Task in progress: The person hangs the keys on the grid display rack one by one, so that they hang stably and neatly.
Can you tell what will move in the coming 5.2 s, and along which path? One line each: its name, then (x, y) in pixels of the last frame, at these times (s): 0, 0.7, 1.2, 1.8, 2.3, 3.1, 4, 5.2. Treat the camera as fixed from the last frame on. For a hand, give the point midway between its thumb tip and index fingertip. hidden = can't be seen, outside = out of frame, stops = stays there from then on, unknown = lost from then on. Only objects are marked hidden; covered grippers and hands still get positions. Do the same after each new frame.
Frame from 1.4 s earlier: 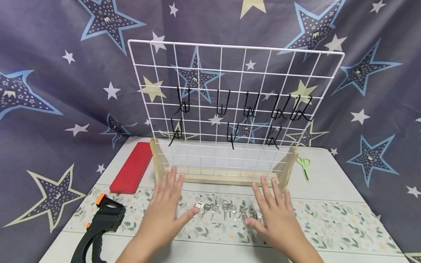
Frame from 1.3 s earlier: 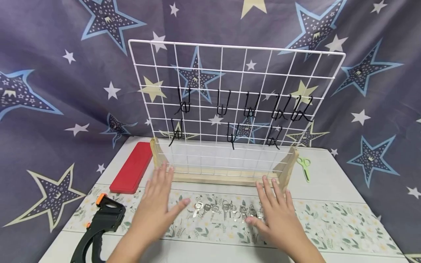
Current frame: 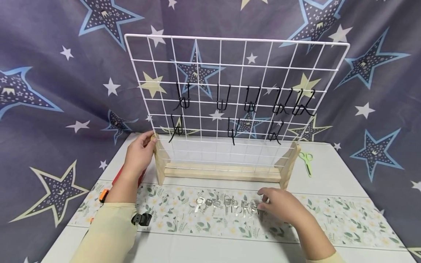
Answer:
silver key with ring: (259, 207) (259, 208) (261, 205) (263, 192) (276, 173) (277, 153) (276, 149) (271, 142)
right hand: (253, 199) (257, 208) (258, 199) (260, 185) (274, 164) (278, 145) (276, 142) (273, 135)

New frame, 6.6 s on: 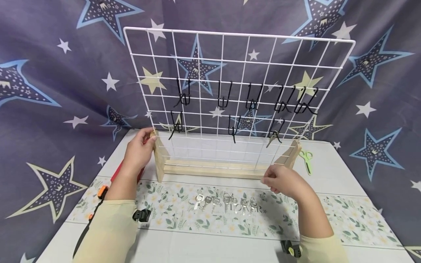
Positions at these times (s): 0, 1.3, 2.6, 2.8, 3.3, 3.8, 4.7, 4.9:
silver key with ring: (253, 205) (253, 204) (252, 206) (252, 205) (249, 189) (243, 171) (238, 157) (236, 153)
right hand: (258, 180) (246, 201) (250, 200) (252, 197) (247, 183) (242, 167) (238, 150) (236, 147)

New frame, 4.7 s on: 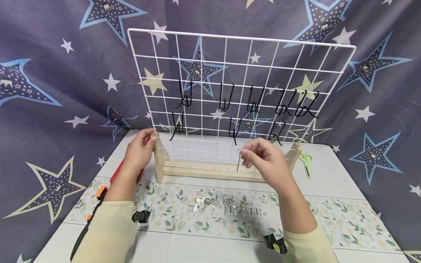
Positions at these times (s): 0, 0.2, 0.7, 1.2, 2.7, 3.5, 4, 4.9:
silver key with ring: (239, 159) (237, 155) (234, 151) (234, 147) (231, 140) stops
right hand: (239, 152) (237, 149) (235, 144) (234, 140) (232, 132) (238, 142) (239, 169) (238, 201)

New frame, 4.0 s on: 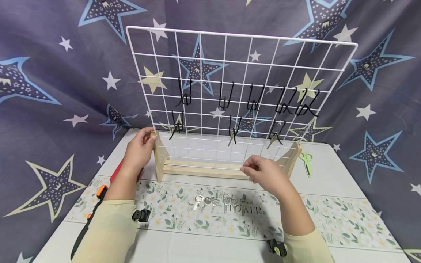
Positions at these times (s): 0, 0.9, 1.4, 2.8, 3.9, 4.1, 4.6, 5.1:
silver key with ring: (244, 205) (244, 205) (242, 206) (242, 205) (232, 192) (226, 187) (216, 182) (205, 174)
right hand: (239, 168) (238, 200) (238, 203) (238, 202) (230, 186) (226, 182) (215, 176) (204, 170)

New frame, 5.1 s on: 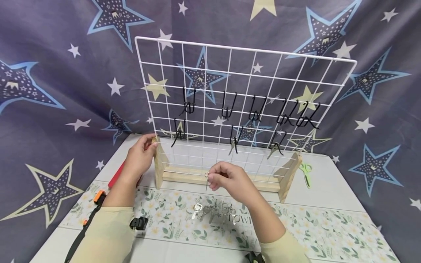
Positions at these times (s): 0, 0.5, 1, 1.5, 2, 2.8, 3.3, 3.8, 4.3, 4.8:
silver key with ring: (207, 181) (196, 176) (186, 170) (177, 161) (173, 155) (177, 148) (178, 144) (179, 141) stops
right hand: (205, 177) (194, 170) (183, 163) (176, 154) (171, 148) (177, 140) (178, 136) (178, 134) (185, 140) (207, 163)

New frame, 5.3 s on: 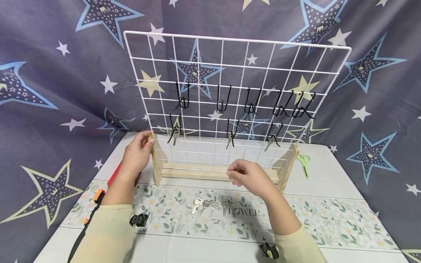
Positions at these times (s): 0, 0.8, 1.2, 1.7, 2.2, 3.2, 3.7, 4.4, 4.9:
silver key with ring: (234, 210) (234, 210) (234, 208) (234, 207) (237, 199) (265, 174) (284, 163) (307, 140) (313, 129)
right hand: (224, 173) (227, 199) (225, 202) (226, 199) (233, 192) (259, 164) (282, 154) (306, 132) (313, 119)

